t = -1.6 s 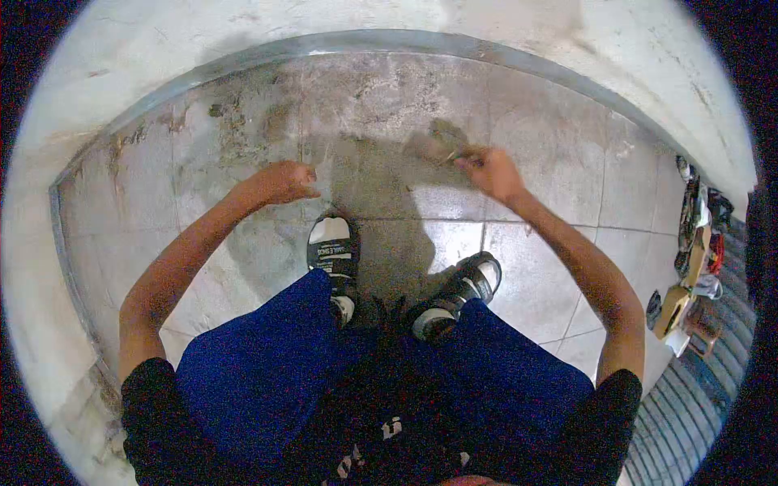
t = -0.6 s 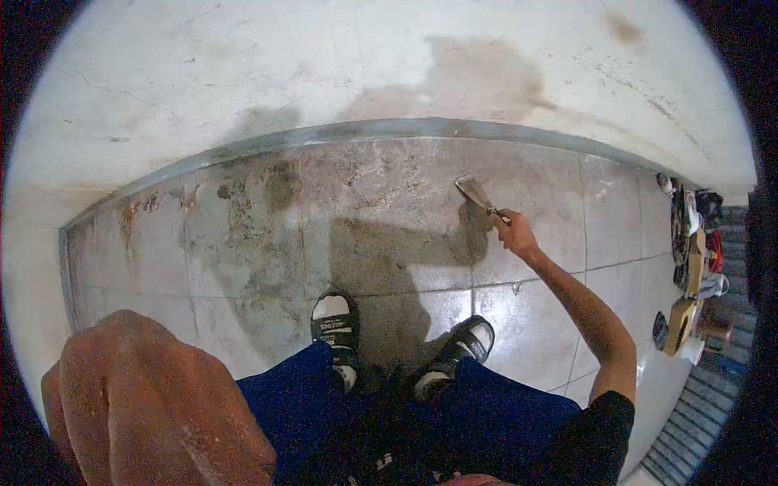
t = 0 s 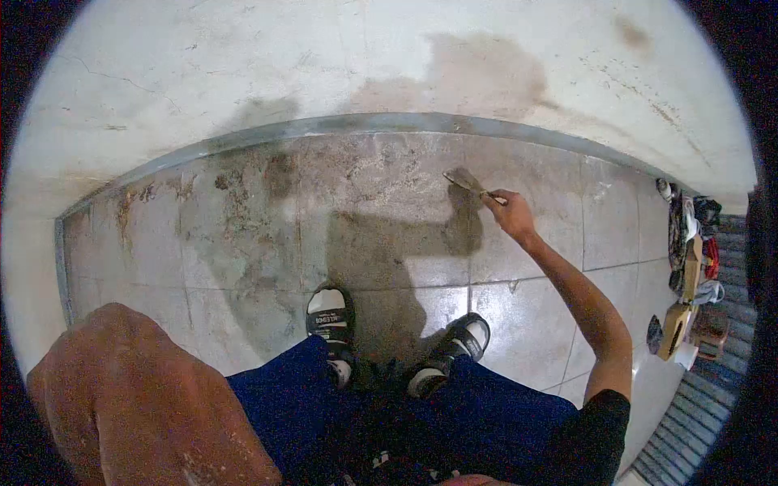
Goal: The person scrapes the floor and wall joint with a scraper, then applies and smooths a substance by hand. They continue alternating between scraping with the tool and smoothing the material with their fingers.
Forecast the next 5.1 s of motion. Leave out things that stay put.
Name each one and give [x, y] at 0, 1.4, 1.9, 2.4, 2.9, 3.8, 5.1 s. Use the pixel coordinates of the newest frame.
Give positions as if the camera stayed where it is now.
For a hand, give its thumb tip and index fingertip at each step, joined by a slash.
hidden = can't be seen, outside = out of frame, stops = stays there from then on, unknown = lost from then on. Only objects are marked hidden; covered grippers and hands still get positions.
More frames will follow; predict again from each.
metal scraper with dark handle: [477, 192] [358, 201] [353, 198] [338, 171] [420, 211] [423, 208] [384, 179]
left hand: outside [358, 202]/[365, 176] [357, 199]/[362, 188] [355, 173]/[354, 165] [413, 213]/[416, 198] [416, 203]/[413, 201] [386, 185]/[390, 173]
right hand: [486, 199]/[490, 195] [362, 215]/[368, 190] [351, 202]/[354, 199] [335, 174]/[339, 171] [415, 215]/[417, 202] [412, 202]/[418, 195] [376, 182]/[384, 183]

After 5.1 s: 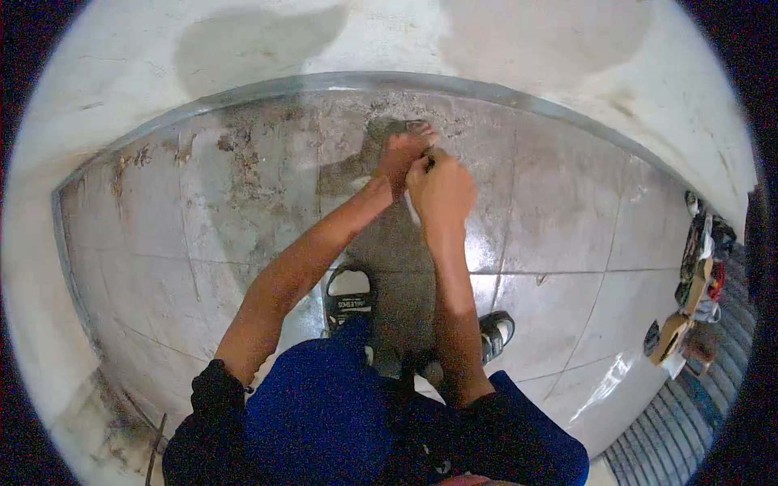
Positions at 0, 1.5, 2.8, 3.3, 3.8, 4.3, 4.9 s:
metal scraper with dark handle: [429, 158] [423, 179] [444, 188] [446, 168] [474, 143] [429, 170] [429, 181]
left hand: [429, 161]/[434, 146] [433, 165]/[429, 156] [423, 177]/[444, 161] [445, 166]/[446, 163] [468, 153]/[473, 146] [436, 161]/[435, 153] [430, 170]/[428, 160]
right hand: [424, 166]/[432, 166] [424, 168]/[429, 171] [451, 205]/[455, 190] [445, 173]/[452, 175] [473, 146]/[477, 157] [428, 169]/[436, 168] [429, 182]/[435, 181]

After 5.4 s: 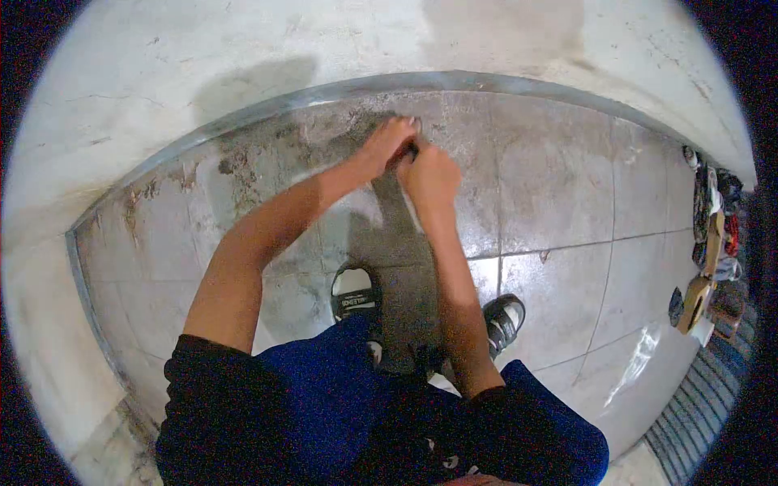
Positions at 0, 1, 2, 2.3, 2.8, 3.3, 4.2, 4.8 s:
metal scraper with dark handle: [413, 146] [381, 165] [367, 147] [365, 134] [383, 140] [382, 124] [347, 162] [339, 132]
left hand: [411, 144]/[414, 138] [388, 162]/[389, 150] [375, 150]/[371, 133] [375, 135]/[375, 126] [388, 142]/[388, 135] [390, 128]/[386, 127] [354, 149]/[355, 142] [348, 141]/[348, 127]
right hand: [412, 155]/[418, 150] [378, 166]/[385, 161] [362, 147]/[368, 143] [361, 137]/[368, 132] [379, 148]/[383, 145] [381, 132]/[386, 130] [341, 164]/[347, 160] [339, 138]/[347, 134]

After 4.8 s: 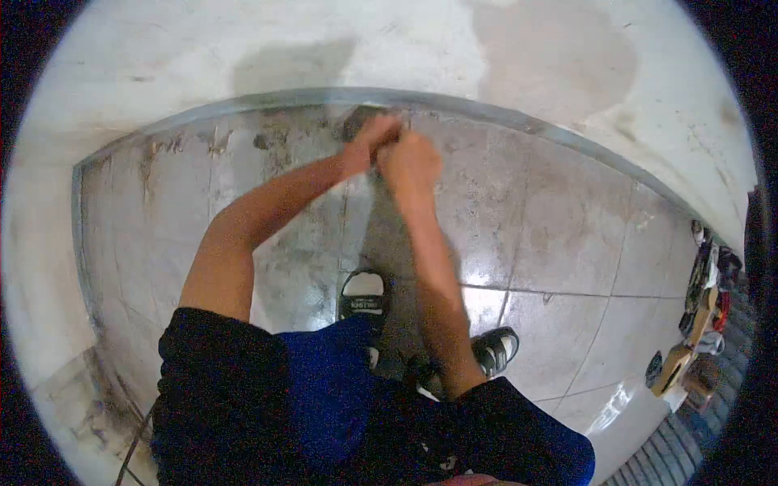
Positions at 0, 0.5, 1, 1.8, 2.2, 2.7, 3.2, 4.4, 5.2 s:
metal scraper with dark handle: [394, 140] [404, 174] [412, 176] [499, 227] [480, 195] [518, 226] [509, 233] [528, 214] [532, 173]
left hand: [399, 150]/[402, 137] [409, 162]/[414, 154] [421, 170]/[421, 165] [481, 223]/[483, 221] [469, 196]/[477, 189] [499, 227]/[516, 220] [506, 232]/[524, 222] [515, 215]/[519, 211] [521, 177]/[524, 175]
right hand: [396, 147]/[403, 144] [404, 182]/[409, 179] [409, 187]/[417, 178] [503, 231]/[512, 221] [479, 200]/[483, 196] [515, 228]/[518, 226] [508, 231]/[511, 230] [526, 216]/[529, 216] [531, 183]/[533, 186]

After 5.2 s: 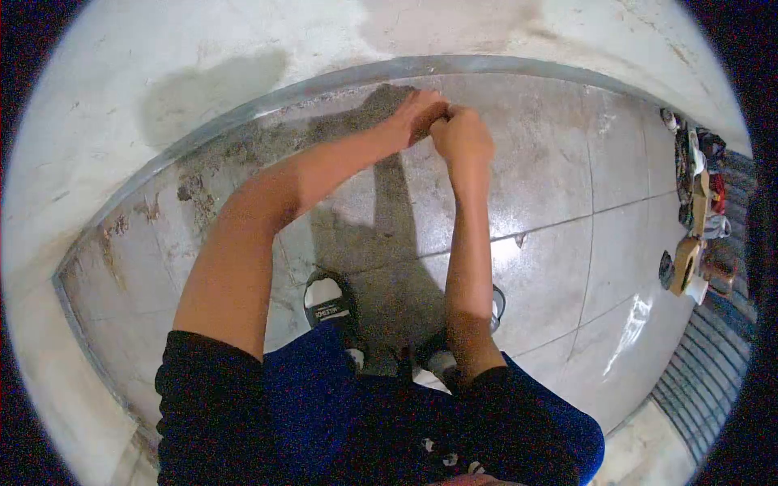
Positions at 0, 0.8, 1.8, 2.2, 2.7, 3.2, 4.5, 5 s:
metal scraper with dark handle: [445, 117] [458, 166] [460, 118] [458, 127] [435, 117] [436, 110] [416, 127] [394, 110]
left hand: [437, 125]/[441, 121] [447, 156]/[452, 151] [460, 122]/[464, 126] [435, 131]/[440, 125] [439, 121]/[439, 121] [428, 111]/[434, 110] [411, 121]/[411, 118] [395, 127]/[399, 120]
right hand: [442, 130]/[448, 132] [451, 159]/[457, 155] [458, 116]/[466, 121] [456, 121]/[461, 125] [434, 118]/[439, 121] [431, 114]/[439, 115] [406, 128]/[414, 128] [391, 122]/[397, 122]

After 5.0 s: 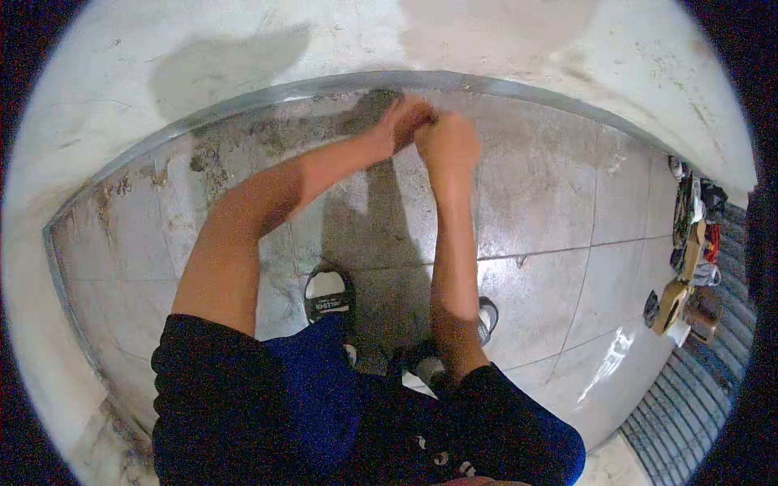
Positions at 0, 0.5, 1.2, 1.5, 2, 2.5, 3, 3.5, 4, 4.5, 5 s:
metal scraper with dark handle: [430, 120] [413, 162] [398, 160] [391, 135] [375, 130] [343, 128] [313, 143] [295, 133] [329, 179] [342, 149] [358, 198]
left hand: [427, 136]/[431, 130] [419, 142]/[421, 141] [393, 130]/[399, 137] [395, 131]/[394, 133] [376, 132]/[381, 125] [353, 137]/[355, 125] [321, 143]/[326, 126] [310, 143]/[311, 133] [336, 167]/[337, 156] [353, 157]/[353, 151] [359, 192]/[360, 179]
right hand: [429, 132]/[433, 132] [410, 156]/[418, 159] [396, 156]/[403, 154] [387, 139]/[392, 133] [369, 142]/[377, 139] [340, 134]/[346, 132] [310, 153]/[318, 148] [293, 149]/[301, 146] [325, 178]/[332, 175] [339, 168]/[346, 161] [351, 208]/[357, 205]

